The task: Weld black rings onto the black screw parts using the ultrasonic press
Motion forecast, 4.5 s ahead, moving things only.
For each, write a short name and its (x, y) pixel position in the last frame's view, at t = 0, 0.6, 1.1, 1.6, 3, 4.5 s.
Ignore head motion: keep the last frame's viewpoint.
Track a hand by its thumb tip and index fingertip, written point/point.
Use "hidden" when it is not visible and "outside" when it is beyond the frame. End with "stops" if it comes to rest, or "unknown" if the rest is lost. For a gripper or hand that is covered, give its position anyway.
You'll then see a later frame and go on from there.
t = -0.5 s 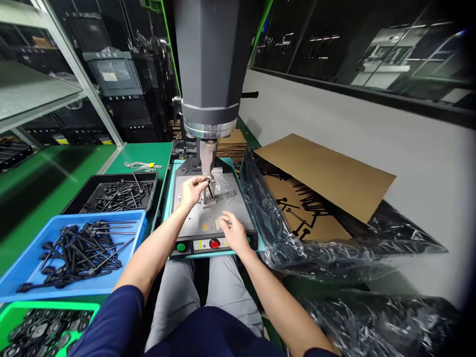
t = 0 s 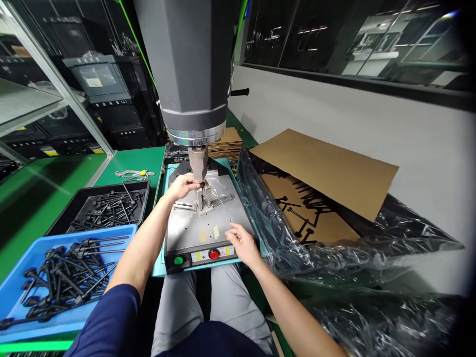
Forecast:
clear plastic film sheet: (218, 189) (213, 184) (214, 187) (213, 187) (198, 200) (204, 198)
left hand: (202, 186)/(201, 186) (196, 180)/(193, 183) (204, 188)/(199, 187) (194, 175)/(195, 177) (179, 207)/(180, 203) (170, 255)/(161, 245)
right hand: (229, 232)/(228, 225) (216, 192)/(214, 190) (219, 195)/(220, 184) (223, 196)/(222, 184) (225, 200)/(215, 196) (248, 245)/(251, 236)

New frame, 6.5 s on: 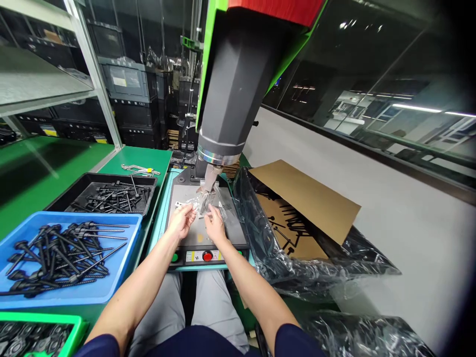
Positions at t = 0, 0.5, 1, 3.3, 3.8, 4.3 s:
left hand: (192, 205)/(189, 206) (194, 199)/(191, 201) (192, 195)/(189, 197) outside (113, 298)/(109, 283) (194, 256)/(190, 248)
right hand: (207, 216)/(207, 204) (209, 193)/(208, 186) (210, 191)/(209, 188) unknown

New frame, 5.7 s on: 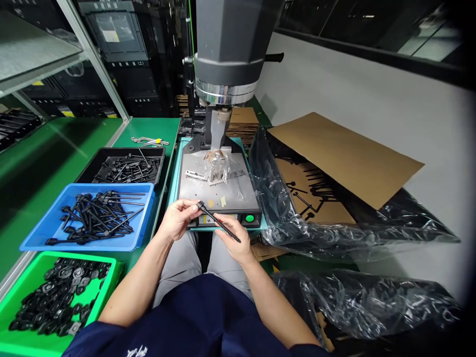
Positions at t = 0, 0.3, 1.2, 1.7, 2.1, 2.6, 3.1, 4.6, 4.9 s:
clear plastic film sheet: (219, 167) (219, 167) (216, 164) (214, 161) (210, 158) (207, 158) (209, 161) (215, 166) (215, 166)
black plastic screw part: (218, 220) (217, 208) (229, 191) (219, 190) (216, 167) stops
small black ring: (200, 204) (213, 205) hidden hidden hidden hidden hidden hidden hidden
left hand: (198, 207)/(195, 205) (212, 206)/(209, 203) (200, 170)/(199, 167) (205, 169)/(203, 164) (204, 168)/(202, 161) (204, 167)/(202, 160) (203, 168)/(201, 161) (184, 216)/(177, 209) (185, 217)/(177, 210)
right hand: (221, 229)/(223, 219) (218, 212)/(216, 200) (230, 169)/(238, 163) (216, 173)/(217, 171) (218, 157)/(218, 152) (210, 154)/(215, 151) (216, 152)/(214, 151) (251, 219)/(261, 213) (251, 219)/(260, 213)

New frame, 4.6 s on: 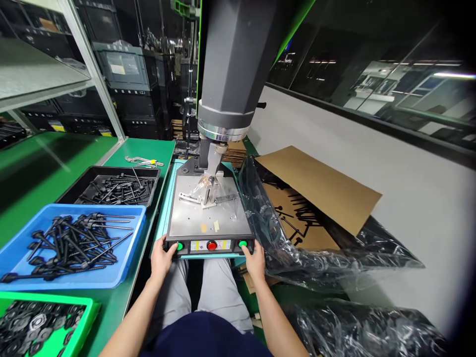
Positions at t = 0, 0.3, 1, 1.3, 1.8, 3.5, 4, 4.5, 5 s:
left hand: (175, 243)/(168, 234) (175, 243)/(168, 234) (177, 233)/(171, 223) (195, 205)/(188, 192) (196, 188)/(195, 182) (164, 239)/(163, 236) (90, 285)/(86, 279) (64, 333)/(61, 332) (73, 308)/(71, 300)
right hand: (244, 245)/(253, 239) (244, 246)/(252, 239) (247, 244)/(252, 239) (233, 232)/(233, 227) (204, 202)/(202, 194) (220, 225)/(218, 221) (283, 214)/(285, 216) unknown

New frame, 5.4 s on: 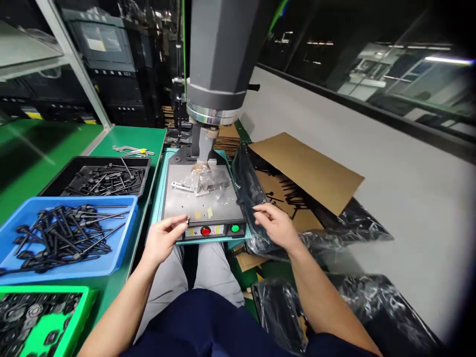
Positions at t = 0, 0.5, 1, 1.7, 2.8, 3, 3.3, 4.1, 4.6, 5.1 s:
clear plastic film sheet: (203, 178) (203, 178) (203, 178) (203, 178) (202, 169) (200, 169) (200, 172) (203, 177) stops
black plastic screw part: (249, 207) (212, 227) (211, 231) (208, 205) (202, 167) (201, 169) (200, 172) (201, 176) stops
small black ring: (187, 219) (199, 222) (200, 224) (204, 203) hidden hidden hidden hidden hidden hidden
left hand: (189, 225)/(186, 218) (200, 226)/(198, 219) (200, 228)/(198, 221) (205, 206)/(203, 199) (208, 185)/(204, 172) (208, 184)/(204, 172) (207, 184)/(203, 173) (211, 189)/(207, 178) (211, 193)/(208, 182) (214, 196)/(211, 188)
right hand: (257, 213)/(254, 210) (224, 231)/(216, 229) (220, 233)/(213, 232) (204, 205)/(202, 202) (204, 169)/(206, 166) (200, 168)/(203, 165) (203, 165)/(202, 166) (220, 177)/(222, 172) (213, 202)/(213, 195) (216, 207)/(215, 203)

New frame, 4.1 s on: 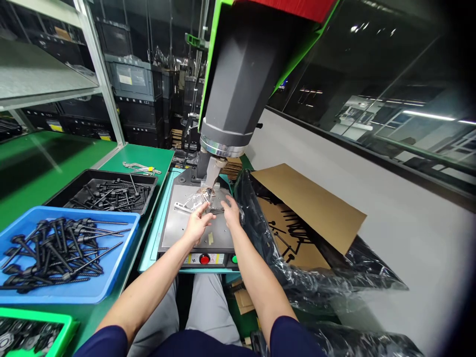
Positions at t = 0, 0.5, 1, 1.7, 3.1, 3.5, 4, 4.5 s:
black plastic screw part: (208, 197) (208, 197) (208, 197) (208, 197) (208, 197) (207, 201) (205, 204) (198, 240)
left hand: (214, 214)/(211, 201) (214, 218)/(211, 206) (217, 221)/(214, 212) (169, 255)/(160, 239) (204, 219)/(198, 204) (202, 209)/(198, 199) (201, 204)/(198, 194) (194, 235)/(195, 232)
right hand: (223, 201)/(224, 196) (214, 226)/(214, 219) (217, 232)/(215, 227) (237, 257)/(247, 246) (209, 227)/(205, 222) (211, 203)/(215, 193) (211, 191)/(210, 189) (205, 223)/(202, 220)

